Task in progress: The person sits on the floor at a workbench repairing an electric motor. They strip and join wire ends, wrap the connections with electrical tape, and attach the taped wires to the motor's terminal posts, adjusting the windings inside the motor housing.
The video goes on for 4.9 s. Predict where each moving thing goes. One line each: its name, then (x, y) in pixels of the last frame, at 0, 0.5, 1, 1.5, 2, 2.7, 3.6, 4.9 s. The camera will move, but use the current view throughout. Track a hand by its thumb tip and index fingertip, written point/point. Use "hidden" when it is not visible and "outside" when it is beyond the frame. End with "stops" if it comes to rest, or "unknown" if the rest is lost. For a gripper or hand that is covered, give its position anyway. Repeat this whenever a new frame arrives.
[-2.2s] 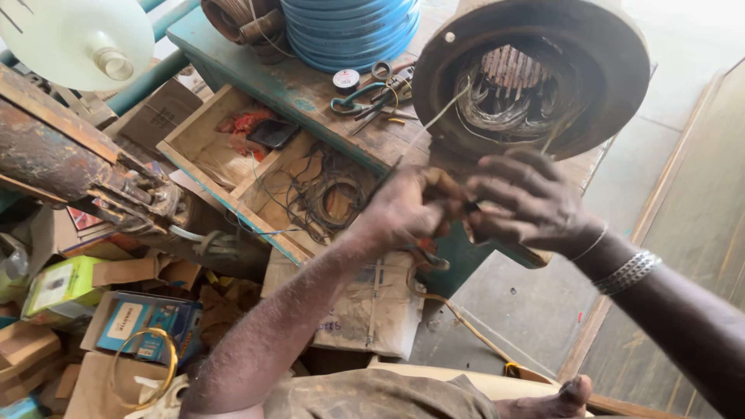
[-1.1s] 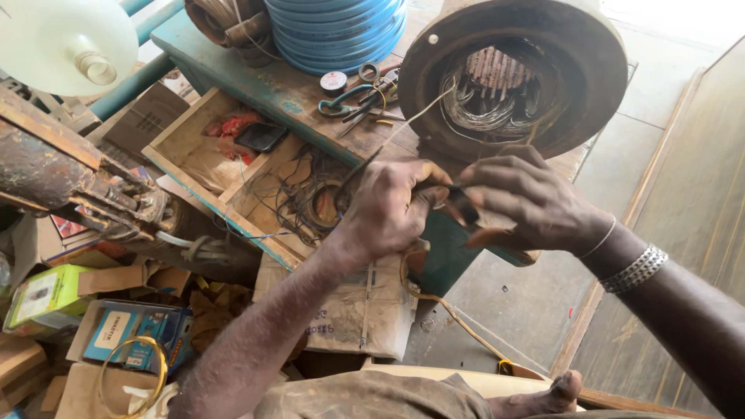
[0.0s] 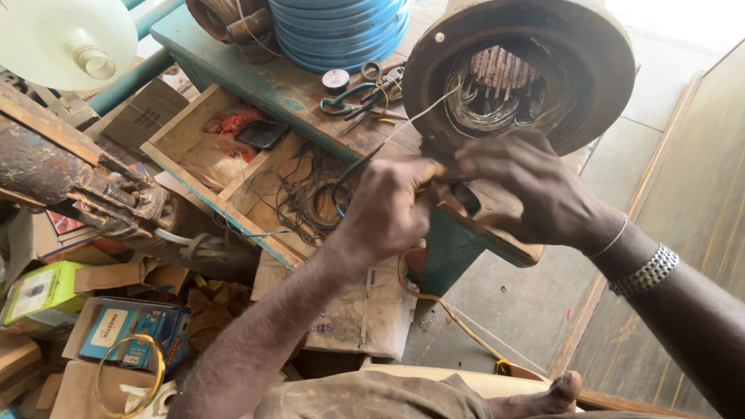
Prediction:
black electrical tape roll: (462, 200) (490, 170) (463, 209) (481, 218) (490, 208) (502, 195) (490, 211) (521, 171)
motor cable with yellow, blue and red leads: (438, 189) (464, 200) (446, 200) (452, 216) (468, 204) (468, 213) (474, 212) (489, 203)
left hand: (435, 187)/(448, 184) (448, 217)/(466, 197) (446, 197)/(455, 197) (453, 211)/(455, 205) (454, 211)/(464, 197) (471, 204)/(465, 207) (480, 195)/(484, 195) (485, 192)/(481, 193)
right hand: (469, 216)/(464, 170) (481, 198)/(513, 143) (473, 203)/(463, 172) (477, 225)/(496, 201) (481, 176)/(473, 174) (481, 211)/(509, 175) (487, 212)/(496, 196) (503, 179)/(532, 146)

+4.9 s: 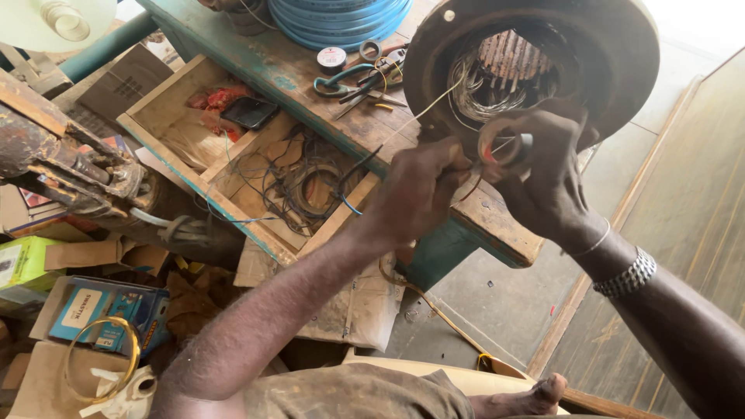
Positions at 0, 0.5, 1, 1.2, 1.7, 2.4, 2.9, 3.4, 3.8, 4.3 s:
black electrical tape roll: (504, 148) (504, 169) (504, 188) (511, 146) (504, 180) (507, 177) (509, 175) (482, 153) (496, 178) (485, 167)
motor cable with yellow, blue and red leads: (468, 183) (477, 168) (480, 188) (476, 180) (475, 173) (490, 183) (484, 185) (482, 176) (473, 189) (469, 189)
left hand: (464, 170)/(460, 171) (484, 171)/(478, 150) (490, 178)/(495, 173) (480, 177)/(474, 179) (488, 175)/(488, 161) (507, 132)/(498, 151) (515, 206)/(511, 141) (495, 114)/(475, 114) (497, 204)/(497, 144) (489, 113)/(474, 108)
right hand: (484, 156)/(518, 119) (496, 131)/(503, 147) (488, 194)/(510, 163) (488, 161)/(510, 122) (497, 162)/(501, 157) (505, 162)/(505, 159) (512, 138)/(510, 134) (513, 127)/(498, 129) (501, 149)/(494, 138) (503, 138)/(494, 138)

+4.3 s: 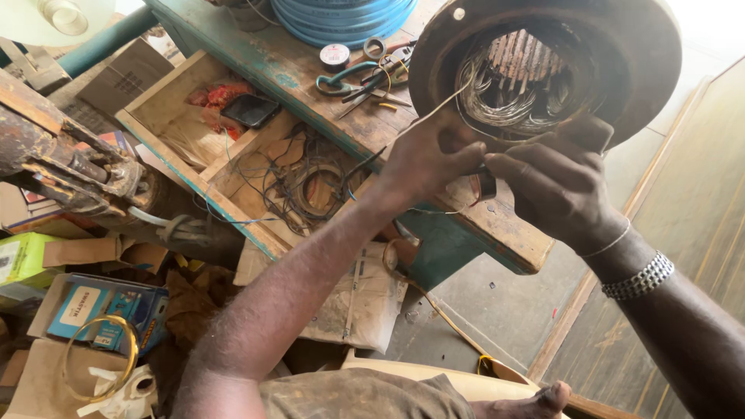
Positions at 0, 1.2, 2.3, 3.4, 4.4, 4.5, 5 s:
black electrical tape roll: (483, 184) (478, 195) (445, 179) (409, 155) (418, 165) (419, 165) (423, 227)
motor cable with yellow, blue and red leads: (468, 206) (455, 211) (473, 157) (442, 201) (425, 215) (426, 217) (408, 235)
left hand: (488, 137)/(474, 130) (484, 233)/(479, 155) (480, 205)/(459, 157) (436, 156)/(423, 172) (440, 173)/(422, 160) (437, 176)/(422, 149) (432, 247)/(427, 205)
right hand: (499, 162)/(491, 162) (492, 157)/(489, 154) (482, 155)/(475, 148) (452, 191)/(457, 176) (445, 201)/(442, 193) (447, 204)/(441, 195) (439, 207)/(433, 197)

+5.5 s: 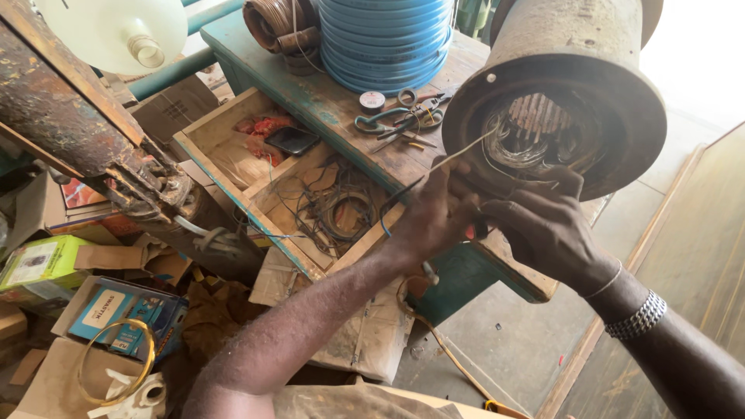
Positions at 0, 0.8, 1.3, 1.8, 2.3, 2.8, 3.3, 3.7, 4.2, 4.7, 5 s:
black electrical tape roll: (475, 228) (454, 195) (478, 242) (472, 248) (467, 254) (458, 247) (449, 239) (444, 243) (439, 247) (415, 214) (445, 248)
motor cable with yellow, blue and red leads: (466, 239) (467, 233) (453, 242) (459, 243) (451, 255) (457, 245) (429, 239) (437, 240) (426, 236) (437, 240) (420, 249)
left hand: (481, 199)/(467, 166) (477, 198)/(466, 215) (478, 276)/(470, 213) (469, 212)/(453, 216) (479, 281)/(469, 231) (469, 214)/(450, 196) (462, 256)/(446, 227) (449, 205)/(446, 231) (443, 255)/(439, 212) (436, 230)/(429, 203) (443, 220)/(432, 202)
right hand: (494, 221)/(485, 209) (487, 227)/(488, 222) (491, 224)/(483, 218) (478, 240)/(478, 228) (488, 233)/(472, 227) (478, 231)/(472, 228) (481, 227)/(465, 226) (460, 231)/(466, 224) (457, 220)/(452, 218) (450, 224)/(450, 219) (445, 236)/(450, 226)

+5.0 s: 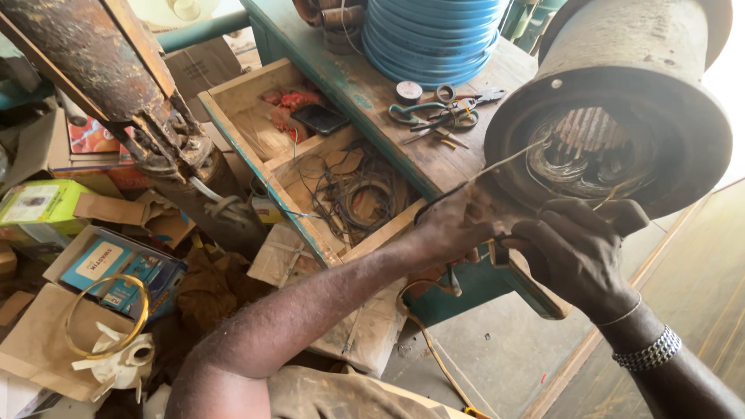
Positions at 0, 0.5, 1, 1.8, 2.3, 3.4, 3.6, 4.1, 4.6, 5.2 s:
black electrical tape roll: (496, 250) (490, 228) (484, 236) (491, 273) (484, 273) (471, 303) (490, 290) (375, 173) (396, 147) (381, 136)
motor cable with yellow, blue and red leads: (477, 247) (471, 234) (488, 237) (491, 252) (487, 254) (459, 261) (439, 264) (414, 256) stops
left hand: (502, 221)/(486, 201) (504, 252)/(495, 204) (486, 234)/(478, 229) (473, 267)/(471, 261) (459, 265)/(457, 261) (460, 269)/(447, 262) (472, 299)/(470, 249) (432, 213)/(419, 165) (408, 161)/(413, 119) outside
right hand: (507, 238)/(516, 228) (519, 230)/(507, 224) (502, 233)/(505, 229) (476, 297)/(465, 260) (474, 291)/(467, 274) (445, 330)/(447, 282) (460, 326)/(495, 273) (539, 281)/(554, 268) (506, 283)/(506, 275) (492, 299)/(508, 285)

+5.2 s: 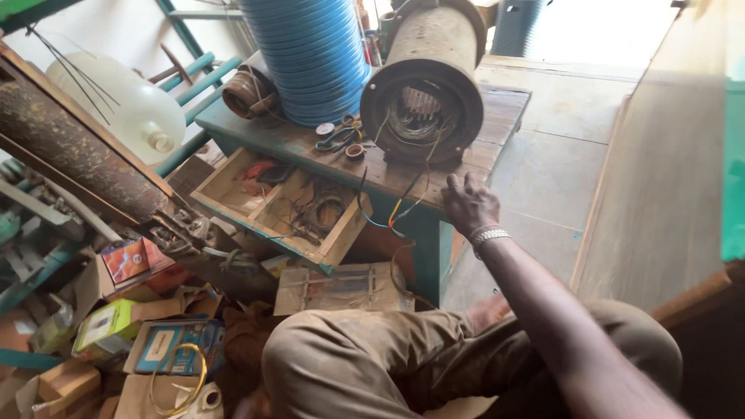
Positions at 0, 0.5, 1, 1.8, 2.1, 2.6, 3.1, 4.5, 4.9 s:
motor cable with yellow, blue and red leads: (396, 211) (396, 211) (396, 211) (396, 211) (396, 211) (396, 211) (396, 211) (406, 142) (368, 132)
right hand: (444, 189)/(450, 178) (451, 179)/(455, 171) (458, 163)/(456, 159) (441, 168)/(446, 154) (434, 186)/(444, 173) (418, 114)/(413, 103) (420, 147)/(420, 135) (436, 88)/(440, 82) (412, 112)/(415, 97)

